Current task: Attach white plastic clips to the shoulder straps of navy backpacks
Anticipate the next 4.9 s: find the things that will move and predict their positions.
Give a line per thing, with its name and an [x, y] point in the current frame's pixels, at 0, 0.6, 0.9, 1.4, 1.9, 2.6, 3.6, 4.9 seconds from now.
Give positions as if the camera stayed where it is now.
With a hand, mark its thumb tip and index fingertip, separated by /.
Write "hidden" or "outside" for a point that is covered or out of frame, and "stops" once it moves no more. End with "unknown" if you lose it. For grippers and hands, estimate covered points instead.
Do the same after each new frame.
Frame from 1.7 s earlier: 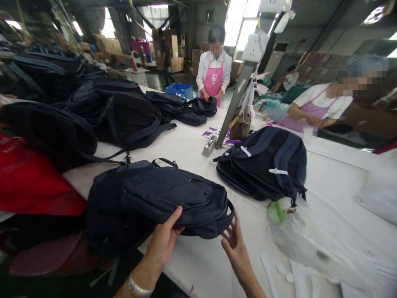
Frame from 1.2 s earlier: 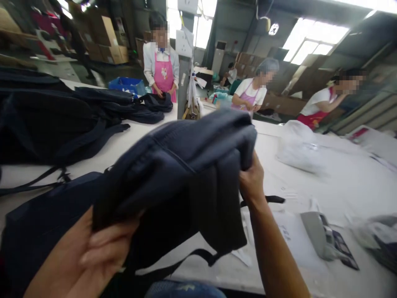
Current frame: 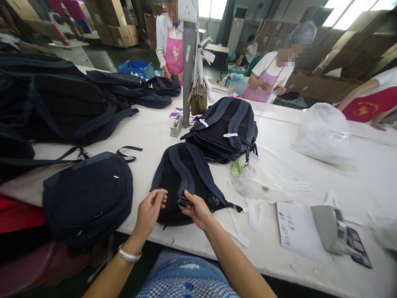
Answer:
navy backpack: [185, 182] [177, 185] [163, 186] [161, 182] [166, 181] [169, 179] [179, 184] [179, 185]
left hand: [166, 194]/[169, 194] [160, 197]/[156, 188] [138, 187]/[139, 187] [130, 204]/[132, 206] [148, 202]/[151, 203] [152, 194]/[154, 192] [161, 193]/[161, 185] [165, 194]/[164, 204]
right hand: [185, 192]/[182, 197] [172, 175]/[168, 181] [154, 154]/[154, 162] [151, 150]/[154, 157] [148, 156]/[150, 162] [149, 161]/[149, 168] unknown

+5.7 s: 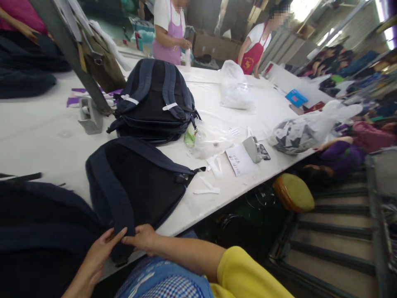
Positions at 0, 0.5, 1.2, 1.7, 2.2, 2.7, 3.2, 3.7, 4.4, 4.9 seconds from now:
navy backpack: [136, 186] [136, 192] [147, 192] [149, 184] [141, 191] [133, 194] stops
white plastic strap clip: [207, 183] [204, 178] [197, 178] [166, 202] [121, 236] [129, 237] [124, 235] [118, 236] [119, 237] [117, 239]
left hand: [127, 229]/[120, 226] [136, 227]/[128, 224] [150, 220]/[138, 224] [141, 224]/[136, 222] [133, 236]/[132, 231] [129, 239]/[129, 233] [128, 240]/[127, 233] [113, 241]/[116, 235] stops
right hand: [121, 242]/[124, 240] [204, 182]/[205, 177] [203, 181]/[202, 185] [148, 230]/[151, 236] [138, 234]/[143, 233] [138, 236]/[135, 231] [130, 235]/[127, 237] [126, 231]/[132, 232] [124, 233]/[128, 234] [122, 235]/[117, 233]

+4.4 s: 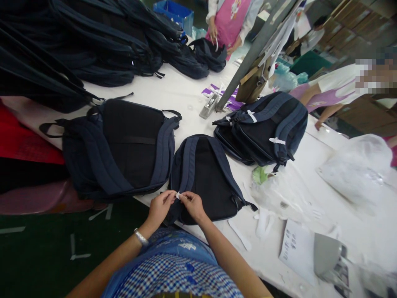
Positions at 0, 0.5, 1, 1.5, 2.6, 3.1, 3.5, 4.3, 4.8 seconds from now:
navy backpack: [203, 178] [204, 178] [205, 177] [204, 178] [207, 180] [205, 180] [202, 182] [238, 211] [252, 219]
left hand: [176, 195]/[178, 193] [177, 194]/[176, 192] [175, 193]/[171, 190] [173, 192]/[169, 190] [183, 196]/[180, 193] [176, 193]/[175, 193] [212, 209]/[213, 197] [274, 245]/[267, 231] [267, 249]/[259, 247]
right hand: [180, 195]/[179, 198] [180, 196]/[178, 191] [181, 199]/[177, 198] [183, 198]/[177, 198] [185, 201]/[188, 198] [190, 203]/[189, 201] [245, 202]/[245, 192] [278, 212]/[267, 208] [298, 199]/[286, 197]

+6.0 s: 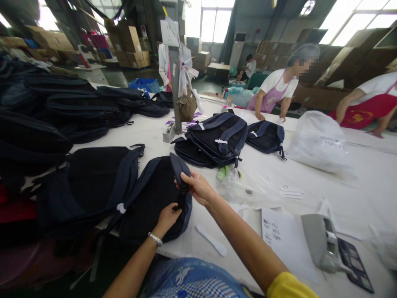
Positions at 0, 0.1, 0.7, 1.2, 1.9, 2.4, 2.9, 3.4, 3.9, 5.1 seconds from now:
navy backpack: [154, 199] [154, 198] [155, 196] [160, 193] [158, 195] [158, 196] [157, 196] [158, 197] [154, 200] [158, 205]
white plastic strap clip: [212, 240] [212, 240] [212, 240] [212, 240] [212, 240] [212, 240] [212, 240] [212, 240] [205, 235] [235, 239]
left hand: [181, 209]/[180, 209] [181, 209]/[177, 204] [179, 208]/[190, 215] [179, 200]/[187, 197] [179, 199]/[183, 198] [174, 204]/[179, 208] [173, 210]/[175, 211] [172, 216]/[173, 216] [171, 218]/[172, 216] [176, 227]/[177, 223]
right hand: [181, 174]/[182, 173] [183, 177]/[184, 177] [184, 183]/[183, 184] [185, 217]/[182, 215] [185, 221]/[183, 222] [182, 214]/[180, 218] [174, 220]/[170, 223] [169, 227]/[166, 234] [202, 238]/[201, 234] [234, 213]/[232, 217]

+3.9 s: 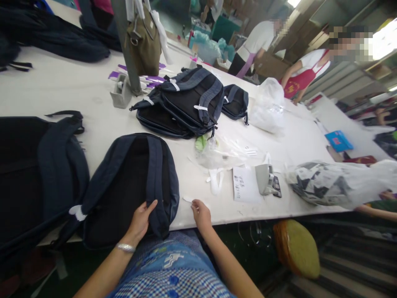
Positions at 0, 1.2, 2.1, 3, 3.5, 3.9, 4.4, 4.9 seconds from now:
navy backpack: [130, 189] [136, 192] [141, 200] hidden hidden [149, 209] stops
white plastic strap clip: [191, 201] [216, 196] stops
white plastic strap clip: [215, 182] [215, 182] [188, 211] hidden hidden [156, 210] stops
left hand: [158, 201]/[158, 198] [165, 206]/[165, 203] [167, 206]/[168, 204] unknown
right hand: [192, 206]/[191, 203] [218, 178]/[215, 182] [203, 206]/[193, 205] unknown

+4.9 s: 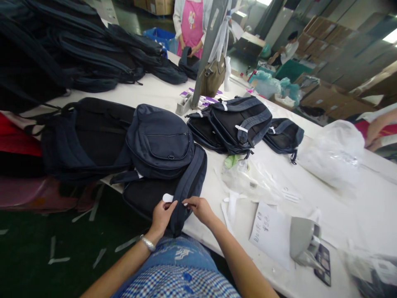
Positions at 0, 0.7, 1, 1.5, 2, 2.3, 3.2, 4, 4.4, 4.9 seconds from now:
right hand: [188, 206]/[181, 204] [175, 199]/[175, 201] [174, 201]/[175, 202] [173, 200]/[173, 201] [173, 200]/[172, 200] [173, 200]/[172, 201] [172, 199]/[174, 198] [177, 201]/[175, 203] stops

